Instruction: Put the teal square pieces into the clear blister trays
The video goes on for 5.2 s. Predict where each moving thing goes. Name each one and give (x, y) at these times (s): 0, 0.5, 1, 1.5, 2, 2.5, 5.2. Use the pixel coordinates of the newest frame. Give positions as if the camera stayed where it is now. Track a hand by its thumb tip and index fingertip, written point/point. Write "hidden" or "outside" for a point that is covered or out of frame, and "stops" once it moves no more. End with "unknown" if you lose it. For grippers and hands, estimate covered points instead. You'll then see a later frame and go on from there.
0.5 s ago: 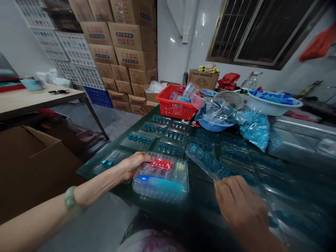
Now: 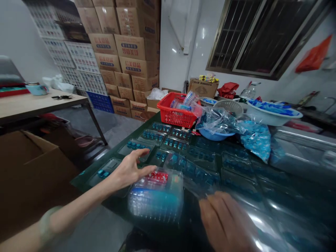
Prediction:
clear tray with teal squares: (192, 174) (146, 171) (118, 154) (124, 163) (127, 164) (126, 166) hidden
left hand: (154, 170)/(153, 152) (125, 180)/(145, 147) (102, 141)/(134, 136) (107, 148)/(142, 145) (106, 150)/(142, 146) (108, 150)/(144, 147) unknown
right hand: (205, 209)/(200, 203) (148, 223)/(145, 217) (197, 192)/(192, 183) (181, 175)/(179, 180) (181, 178)/(179, 179) (180, 178)/(180, 180) (186, 184)/(185, 187)

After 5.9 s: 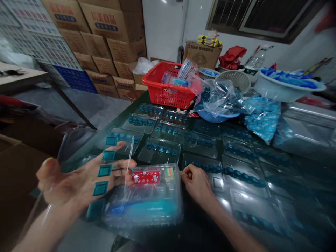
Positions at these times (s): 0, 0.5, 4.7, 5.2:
right hand: (184, 173)/(186, 179) (186, 173)/(187, 177) (175, 163)/(174, 168) (173, 172)/(177, 173)

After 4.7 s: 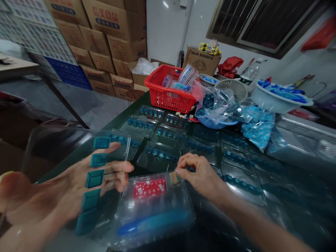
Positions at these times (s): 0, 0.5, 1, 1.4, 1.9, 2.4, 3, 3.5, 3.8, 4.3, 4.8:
clear tray with teal squares: hidden hidden (141, 198) (147, 192) (149, 187) (191, 192) (158, 202) (156, 204) (160, 206) (158, 209) (179, 205)
clear blister tray with blue pen and red card: hidden hidden hidden hidden hidden hidden hidden hidden hidden (158, 216) (179, 211)
right hand: (180, 171)/(179, 176) (177, 180)/(181, 182) (207, 193)/(203, 188) (212, 212)/(207, 206) (209, 215)/(211, 188) (204, 230)/(207, 223) (180, 174)/(180, 162) (179, 181)/(180, 164) (182, 180)/(183, 165) (204, 206)/(198, 190) (216, 203)/(207, 175)

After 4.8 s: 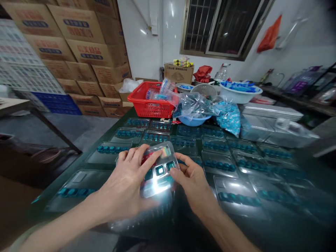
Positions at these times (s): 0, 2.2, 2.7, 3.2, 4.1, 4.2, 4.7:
clear tray with teal squares: (150, 175) (203, 231) (206, 229) (217, 218) (230, 204) (230, 203) (227, 202)
clear blister tray with blue pen and red card: (150, 178) (204, 234) (207, 232) (217, 220) (230, 206) (230, 204) (227, 204)
clear tray with teal squares: hidden (252, 173) (260, 175) stops
clear tray with teal squares: (239, 199) (239, 199) (241, 196) (249, 204) (258, 167) (257, 167) (259, 175)
left hand: (158, 194)/(163, 152) (193, 198)/(187, 189) (204, 201)/(195, 189) unknown
right hand: (173, 167)/(172, 155) (263, 192)/(259, 194) (251, 216)/(249, 216) (259, 232)/(258, 236) (269, 181)/(264, 180) (271, 183)/(265, 182) (251, 192)/(246, 182)

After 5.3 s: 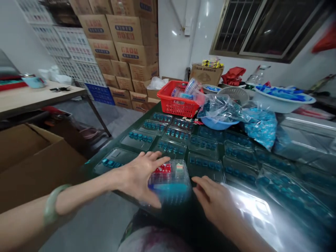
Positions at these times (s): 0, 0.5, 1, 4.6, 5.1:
clear tray with teal squares: (205, 167) (205, 167) (204, 164) (129, 150) (137, 153)
left hand: (159, 203)/(171, 156) (158, 199)/(171, 164) (162, 152)/(163, 145) (104, 122)/(136, 125) (117, 122)/(146, 125)
right hand: (198, 188)/(192, 182) (211, 182)/(209, 178) (211, 179)/(208, 181) (183, 164)/(185, 168) (183, 162)/(182, 163)

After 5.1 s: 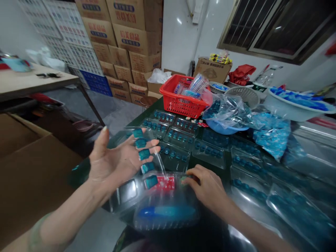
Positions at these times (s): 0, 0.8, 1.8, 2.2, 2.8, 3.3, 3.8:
clear tray with teal squares: (134, 168) (183, 186) (205, 150) (170, 164) (174, 196) (170, 197) (170, 195)
left hand: (107, 129)/(147, 131) (208, 222)/(201, 166) (205, 182)/(203, 123) (158, 141)/(179, 143) (181, 239)/(191, 172) (185, 236)/(190, 181) (179, 207)/(189, 170)
right hand: (189, 176)/(187, 177) (212, 208)/(205, 203) (219, 164)/(219, 153) (182, 188)/(174, 174) (217, 218)/(216, 197) (200, 226)/(195, 208) (198, 227)/(197, 206)

